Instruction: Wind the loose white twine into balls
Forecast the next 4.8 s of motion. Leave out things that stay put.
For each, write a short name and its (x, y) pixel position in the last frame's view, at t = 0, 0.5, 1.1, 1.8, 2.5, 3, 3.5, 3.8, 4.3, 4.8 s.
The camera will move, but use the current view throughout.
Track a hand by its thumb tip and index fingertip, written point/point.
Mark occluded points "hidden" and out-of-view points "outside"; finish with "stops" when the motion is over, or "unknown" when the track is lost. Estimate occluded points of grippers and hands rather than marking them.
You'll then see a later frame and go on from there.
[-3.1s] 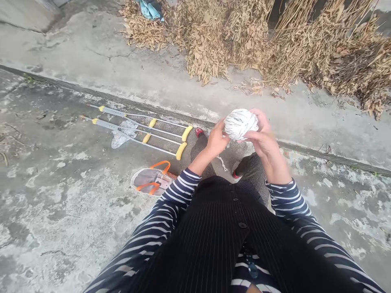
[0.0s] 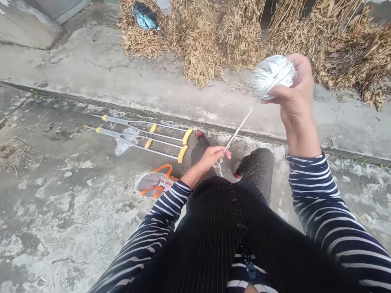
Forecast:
ball of white twine: (272, 77) (294, 71) (277, 97) (242, 117) (240, 119) (252, 105) (244, 122) (232, 143) (242, 130) (270, 89)
left hand: (228, 150)/(229, 157) (275, 37)/(283, 68) (215, 145)/(218, 145) (238, 127)/(239, 127) (235, 133)/(235, 134) (234, 145)/(235, 147) (227, 150)/(226, 156) (226, 123)/(224, 129) (234, 140)/(231, 145) (234, 144)/(232, 150)
right hand: (268, 88)/(287, 62) (292, 82)/(309, 59) (276, 104)/(286, 87) (244, 123)/(247, 106) (243, 124)/(245, 108) (248, 115)/(256, 94) (240, 132)/(243, 116) (235, 152)/(233, 137) (245, 140)/(244, 118) (266, 99)/(279, 80)

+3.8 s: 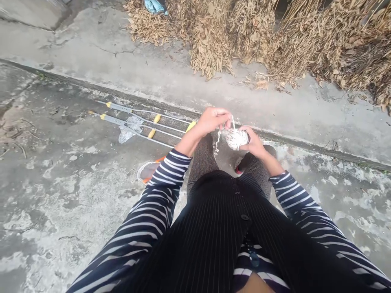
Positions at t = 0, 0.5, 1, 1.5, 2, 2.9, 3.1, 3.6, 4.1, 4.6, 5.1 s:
ball of white twine: (237, 138) (249, 125) (282, 84) (254, 106) (254, 108) outside (292, 41) (251, 87) (261, 87) (258, 97) (242, 124)
left hand: (233, 117)/(230, 123) (239, 135)/(236, 141) (239, 139)/(236, 145) (229, 128)/(228, 117) (245, 122)/(245, 128) (243, 169)/(245, 177) (231, 151)/(233, 155) (251, 106)/(250, 98) (246, 123)/(244, 130) (236, 143)/(233, 147) (229, 134)/(226, 143)
right hand: (239, 148)/(239, 132) (251, 136)/(252, 113) (278, 94)/(293, 75) (256, 114)/(260, 90) (255, 116)/(256, 94) (309, 25)/outside (283, 62)/(311, 22) (253, 96)/(257, 71) (256, 99)/(267, 75) (254, 105)/(262, 86) (243, 135)/(241, 118)

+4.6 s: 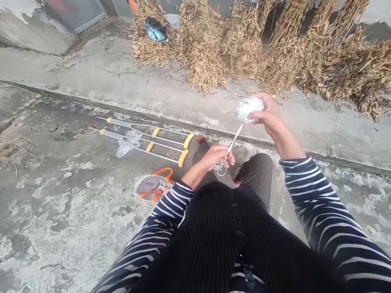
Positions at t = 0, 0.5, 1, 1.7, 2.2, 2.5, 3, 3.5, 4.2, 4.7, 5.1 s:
ball of white twine: (250, 110) (238, 134) (238, 155) (239, 153) (241, 155) (253, 145) (244, 141) (247, 139) (251, 116) (248, 118) (271, 91)
left hand: (233, 153)/(230, 157) (225, 144)/(223, 153) (222, 123)/(222, 128) (234, 146)/(238, 139) (236, 145)/(235, 147) (231, 147)/(229, 150) (230, 143)/(234, 132) (235, 145)/(235, 150) (233, 135)/(233, 126) (243, 129)/(240, 134) (229, 152)/(229, 156)
right hand: (247, 116)/(253, 100) (239, 145)/(237, 129) (244, 162)/(235, 145) (246, 160)/(238, 142) (248, 163)/(241, 144) (260, 152)/(252, 132) (251, 148)/(247, 130) (254, 146)/(247, 124) (255, 121)/(255, 102) (252, 123)/(253, 106) (269, 98)/(278, 76)

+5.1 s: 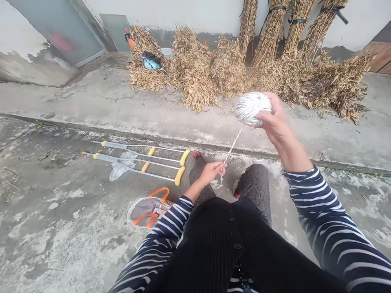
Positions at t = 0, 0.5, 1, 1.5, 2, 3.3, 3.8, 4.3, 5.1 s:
ball of white twine: (254, 108) (233, 130) (237, 126) (245, 118) (246, 119) hidden hidden (289, 129) (249, 155)
left hand: (225, 165)/(225, 168) (229, 138)/(228, 130) unknown
right hand: (252, 114)/(258, 95) (234, 134)/(235, 116) (239, 132)/(240, 115) (248, 124)/(249, 107) (242, 129)/(246, 111) unknown

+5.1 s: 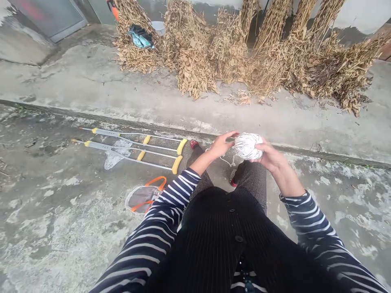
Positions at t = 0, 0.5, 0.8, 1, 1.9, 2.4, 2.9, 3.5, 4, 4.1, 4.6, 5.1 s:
ball of white twine: (248, 146) (242, 151) (247, 148) (246, 146) (247, 148) (247, 147) (250, 144) (261, 133) (243, 137) (239, 139) (255, 123) (243, 125)
left hand: (237, 143)/(241, 135) (226, 131)/(223, 138) (222, 128)/(216, 139) (226, 123)/(223, 137) (219, 110)/(219, 121) (236, 150)/(237, 147) (239, 153)/(237, 158) (228, 172)/(226, 175) (232, 146)/(231, 134) (238, 141)/(237, 134) (230, 146)/(232, 150) (228, 145)/(228, 149)
right hand: (252, 147)/(251, 137) (245, 154)/(245, 141) (243, 152)/(246, 139) (242, 153)/(245, 138) (244, 156)/(246, 141) (242, 155)/(246, 141) (244, 154)/(252, 138) (259, 138)/(265, 125) (245, 147)/(247, 126) (243, 149)/(244, 129) (254, 131)/(256, 113) (240, 140)/(249, 112)

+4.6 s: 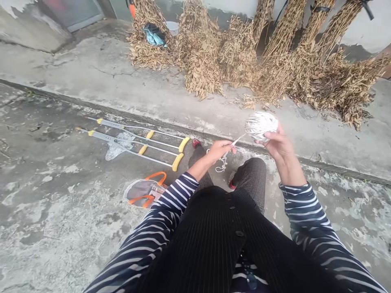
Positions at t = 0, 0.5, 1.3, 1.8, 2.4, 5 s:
ball of white twine: (261, 126) (250, 127) (244, 125) (252, 120) (235, 145) (327, 87)
left hand: (233, 146)/(235, 150) (232, 145)/(231, 149) (246, 132)/(243, 125) (239, 148)/(236, 153) (233, 124)/(234, 129) (229, 154)/(227, 158)
right hand: (260, 133)/(263, 117) (247, 140)/(257, 115) (243, 137)/(249, 114) (247, 129)/(255, 111) (230, 154)/(235, 137) (337, 91)/(312, 65)

